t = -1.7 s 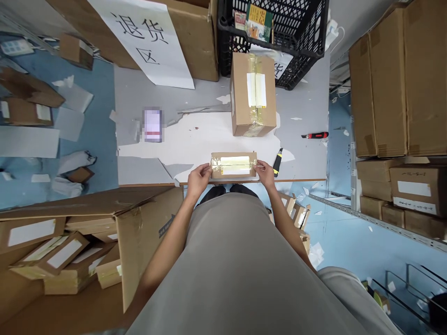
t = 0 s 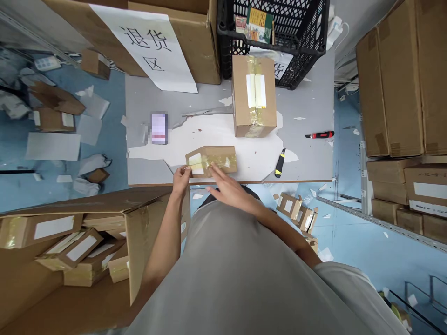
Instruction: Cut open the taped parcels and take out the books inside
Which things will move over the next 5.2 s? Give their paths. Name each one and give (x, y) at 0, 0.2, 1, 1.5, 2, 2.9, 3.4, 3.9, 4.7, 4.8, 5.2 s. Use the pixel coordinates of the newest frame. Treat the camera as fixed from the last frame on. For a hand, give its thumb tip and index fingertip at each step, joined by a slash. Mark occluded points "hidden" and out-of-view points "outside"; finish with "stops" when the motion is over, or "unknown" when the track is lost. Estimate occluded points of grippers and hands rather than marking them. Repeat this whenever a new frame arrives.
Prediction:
small taped cardboard box: (211, 161) (223, 161) (233, 163) (234, 161) (234, 161) (234, 161) (229, 159) (227, 167) (222, 168) stops
large taped cardboard box: (254, 96) (254, 96) (254, 96) (254, 98) (274, 101) (278, 90) stops
black and yellow utility knife: (280, 163) (280, 163) (280, 163) (280, 163) (280, 163) (281, 162) (261, 165) (245, 167) (214, 171) stops
right hand: (206, 186)/(204, 167) (238, 168)/(239, 158) (256, 174)/(255, 174) (269, 125)/(269, 123) (284, 131)/(283, 128) (274, 168)/(281, 164) (257, 170)/(260, 169) unknown

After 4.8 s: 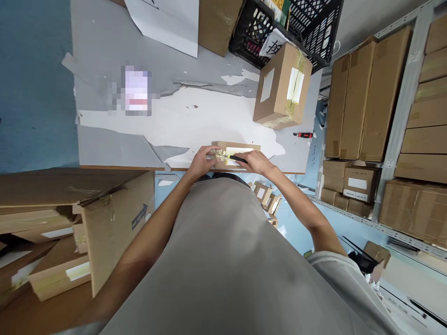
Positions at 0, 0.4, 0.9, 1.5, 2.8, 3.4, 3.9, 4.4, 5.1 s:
small taped cardboard box: (235, 155) (235, 156) (236, 156) (236, 155) (250, 154) (240, 149) (252, 144) (247, 141) (243, 142)
black and yellow utility knife: (237, 159) (237, 158) (237, 158) (235, 157) (273, 157) (273, 151) (276, 139) (261, 146) (229, 149)
left hand: (220, 159)/(220, 149) (220, 159)/(219, 149) (220, 159)/(219, 149) (219, 159)/(218, 148) (228, 150)/(219, 147) (217, 143)/(204, 142) (225, 140)/(219, 139) (233, 134)/(227, 132) (231, 135)/(228, 133)
right hand: (237, 161)/(233, 157) (236, 161)/(233, 157) (236, 161)/(233, 157) (234, 159)/(232, 157) (281, 161)/(265, 157) (263, 154)/(263, 159) (261, 146)/(263, 149) (250, 157)/(250, 143) (232, 164)/(233, 146)

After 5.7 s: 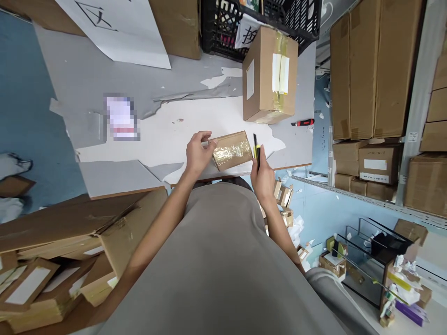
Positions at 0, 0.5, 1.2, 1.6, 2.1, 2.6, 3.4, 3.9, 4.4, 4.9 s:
small taped cardboard box: (232, 151) (233, 151) (234, 151) (237, 157) (237, 158) (211, 157) (239, 159) stops
black and yellow utility knife: (258, 154) (254, 155) (253, 154) (255, 159) (257, 171) (248, 155) (261, 155) (233, 162) (231, 161) (269, 154)
left hand: (217, 141)/(212, 134) (235, 149)/(225, 136) (235, 150)/(226, 138) (236, 152)/(231, 141) (236, 151)/(230, 142) (200, 154)/(176, 146) (221, 163)/(216, 153) (223, 166)/(220, 157) (221, 166)/(220, 157) (222, 161)/(219, 156)
right hand: (254, 162)/(259, 146) (255, 162)/(255, 149) (257, 169)/(256, 146) (259, 173)/(258, 151) (262, 184)/(260, 168) (246, 153)/(243, 155) (263, 160)/(257, 151) (240, 165)/(232, 159) (242, 162)/(236, 160) (275, 156)/(266, 153)

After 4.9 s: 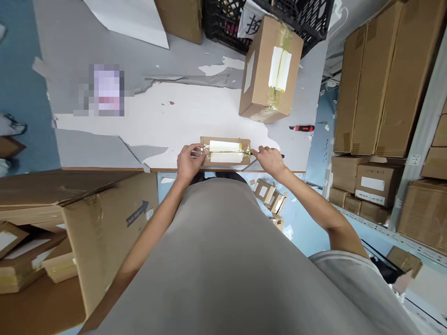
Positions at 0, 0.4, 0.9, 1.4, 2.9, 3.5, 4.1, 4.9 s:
small taped cardboard box: (225, 151) (224, 151) (213, 152) (225, 145) (231, 151) (232, 150) (229, 150) (230, 153)
black and yellow utility knife: (257, 154) (268, 152) (271, 149) (260, 147) (200, 162) (257, 155) (272, 156) (267, 157)
left hand: (206, 153)/(204, 147) (205, 150)/(202, 147) (193, 148)/(186, 146) (204, 149)/(198, 146) (217, 142)/(216, 139) (215, 141)/(209, 131) (231, 146)/(216, 131) (230, 149)/(217, 136)
right hand: (263, 156)/(255, 152) (267, 156)/(258, 153) (256, 153)/(257, 156) (244, 147)/(246, 151) (219, 168)/(222, 165) (252, 161)/(252, 160) (251, 161)/(249, 157) (251, 171)/(248, 171)

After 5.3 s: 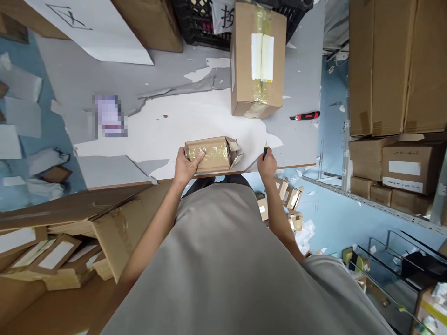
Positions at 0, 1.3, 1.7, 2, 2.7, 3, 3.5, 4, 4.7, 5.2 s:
small taped cardboard box: (211, 155) (223, 148) (210, 148) (210, 147) (213, 152) (211, 150) (210, 146) stops
black and yellow utility knife: (265, 153) (254, 152) stops
left hand: (205, 151)/(193, 148) (195, 151)/(196, 149) (176, 148)/(182, 151) (194, 166)/(191, 158) (200, 158)/(199, 140) (193, 148)/(192, 135) (186, 144)/(186, 127) (182, 142)/(186, 128) stops

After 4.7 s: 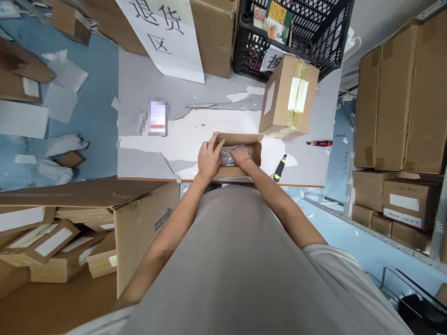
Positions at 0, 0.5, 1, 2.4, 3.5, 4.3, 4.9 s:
white foam wrapping sheet: (229, 155) (237, 154) (255, 151) (302, 148) (295, 155) stops
small peach illustrated book: (239, 162) (239, 162) (239, 162) (239, 162) (242, 152) (252, 146) (257, 152)
left hand: (218, 154)/(224, 139) (218, 152)/(224, 139) (247, 161)/(242, 156) (248, 158)/(247, 155) (241, 161)/(237, 159) (247, 160)/(241, 157) (250, 166)/(249, 161)
right hand: (235, 156)/(233, 155) (253, 156)/(250, 158) (261, 159)/(258, 159) (296, 151)/(299, 143) (263, 162)/(261, 160) (262, 150)/(258, 144) (257, 155)/(257, 150)

